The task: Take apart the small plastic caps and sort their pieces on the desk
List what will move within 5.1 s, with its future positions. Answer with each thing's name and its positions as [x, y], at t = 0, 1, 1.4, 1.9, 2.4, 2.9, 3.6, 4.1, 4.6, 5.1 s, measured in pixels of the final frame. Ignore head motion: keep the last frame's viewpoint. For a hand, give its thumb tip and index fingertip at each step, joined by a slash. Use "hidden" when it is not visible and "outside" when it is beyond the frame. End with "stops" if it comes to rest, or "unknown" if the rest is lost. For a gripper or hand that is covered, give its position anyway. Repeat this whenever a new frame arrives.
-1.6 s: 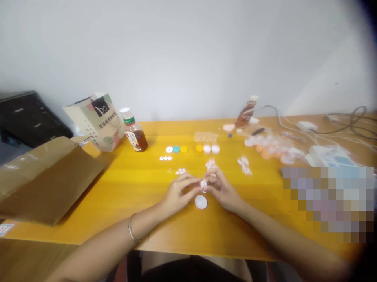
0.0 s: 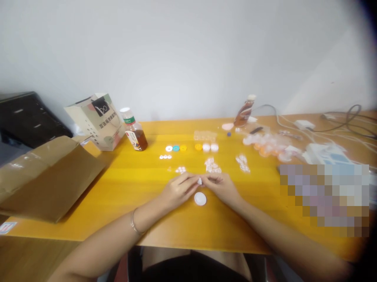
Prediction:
small white cap insert: [200, 181] [198, 177] [197, 175] [196, 176] [196, 178] [187, 171] [190, 171] [192, 173] [197, 178] [197, 180]
small white plastic ring: hidden hidden hidden hidden [202, 179] [210, 168] [207, 168] [202, 167] stops
left hand: [196, 186]/[201, 178] [194, 181]/[197, 173] [192, 179]/[195, 172] [193, 180]/[193, 173] [194, 182]/[194, 174] [187, 175]/[187, 169] [190, 175]/[195, 166] [191, 176]/[196, 165] [195, 179]/[193, 178] [195, 179]/[195, 186]
right hand: [200, 178]/[196, 181] [201, 175]/[196, 172] [199, 183]/[196, 172] [199, 180]/[197, 177] [200, 182]/[201, 179] [210, 170]/[213, 167] [208, 167]/[203, 167] [208, 164]/[203, 162] [200, 178]/[196, 179] [201, 179]/[201, 186]

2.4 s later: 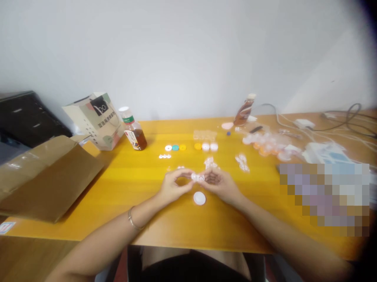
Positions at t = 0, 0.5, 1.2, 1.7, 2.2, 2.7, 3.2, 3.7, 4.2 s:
small white cap insert: [195, 177] [187, 170] [190, 171] [191, 172] [196, 177] [196, 179] [198, 179] [197, 179] [192, 178]
small white plastic ring: [201, 179] [209, 167] [206, 168] [201, 166] stops
left hand: [193, 181]/[193, 174] [186, 175]/[186, 168] [189, 174]/[194, 166] [190, 175]/[196, 165] [195, 178]/[193, 177] [194, 178]/[195, 185] [196, 177]/[195, 186] [196, 177]/[194, 187] [194, 175]/[193, 183]
right hand: [199, 181]/[200, 178] [209, 169]/[212, 167] [207, 166]/[203, 166] [207, 163]/[203, 161] [199, 177]/[196, 178] [200, 178]/[200, 185] [201, 174]/[201, 180] [200, 175]/[205, 185] [205, 171]/[212, 181]

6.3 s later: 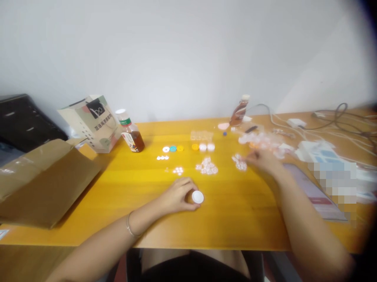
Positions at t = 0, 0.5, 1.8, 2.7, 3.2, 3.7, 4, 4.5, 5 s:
white round cap base: [198, 197] [198, 197] [219, 147] stops
left hand: [198, 205]/[198, 194] [200, 207]/[197, 194] [198, 207]/[199, 193] [197, 195]/[197, 194] [197, 195]/[196, 195] [176, 173]/[176, 174] [176, 172]/[177, 173] [198, 193]/[199, 192] [201, 194]/[199, 191]
right hand: [240, 157]/[251, 158] [198, 206]/[203, 199] [211, 160]/[211, 156] [200, 196]/[203, 192] [201, 198]/[202, 192] [202, 197]/[202, 192] [201, 197]/[202, 192] [201, 197]/[202, 192] [197, 199]/[202, 191]

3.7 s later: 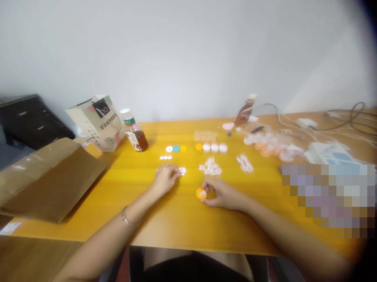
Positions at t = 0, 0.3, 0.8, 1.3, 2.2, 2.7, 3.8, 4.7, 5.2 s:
left hand: [179, 173]/[179, 174] [179, 172]/[179, 173] [200, 194]/[202, 192] [204, 194]/[202, 192] [202, 192]/[200, 192] [202, 191]/[201, 193] [177, 168]/[176, 168] [178, 170]/[176, 172] [198, 192]/[195, 192]

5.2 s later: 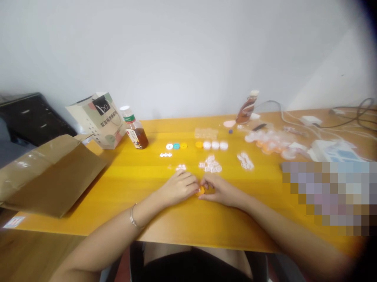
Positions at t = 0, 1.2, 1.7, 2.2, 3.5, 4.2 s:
orange plastic disc: [201, 190] [201, 190] [199, 190] [199, 190] [162, 150] [163, 148]
left hand: [198, 189]/[195, 189] [198, 191]/[198, 190] [189, 173]/[189, 176] [165, 169]/[165, 171] [163, 152]/[165, 152] [163, 148]/[164, 150]
right hand: [199, 197]/[203, 189] [200, 196]/[203, 189] [201, 197]/[203, 190] [201, 196]/[203, 190] [200, 189]/[200, 183] [200, 191]/[201, 191]

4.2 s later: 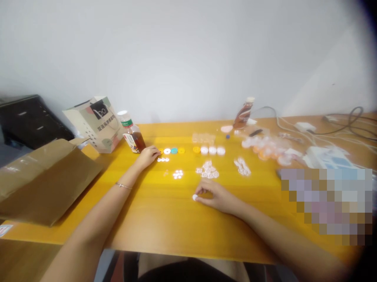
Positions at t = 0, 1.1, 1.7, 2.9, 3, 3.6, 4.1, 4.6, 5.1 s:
small white plastic disc: [195, 197] [195, 198] hidden [170, 160] stops
orange cap with clear cover: hidden hidden [222, 160] [194, 191] [194, 189] [194, 191] stops
left hand: [160, 152]/[161, 154] [193, 199]/[198, 195] [179, 170]/[179, 170] [198, 202]/[191, 193] [196, 197]/[189, 192] [194, 201]/[194, 197] [195, 202]/[197, 193] stops
right hand: [196, 197]/[198, 197] [262, 153]/[264, 149] [228, 161]/[231, 151] [193, 194]/[195, 178] [192, 193]/[196, 181] [195, 195]/[193, 188] [197, 196]/[191, 177] [198, 197]/[191, 179] [196, 197]/[194, 188]

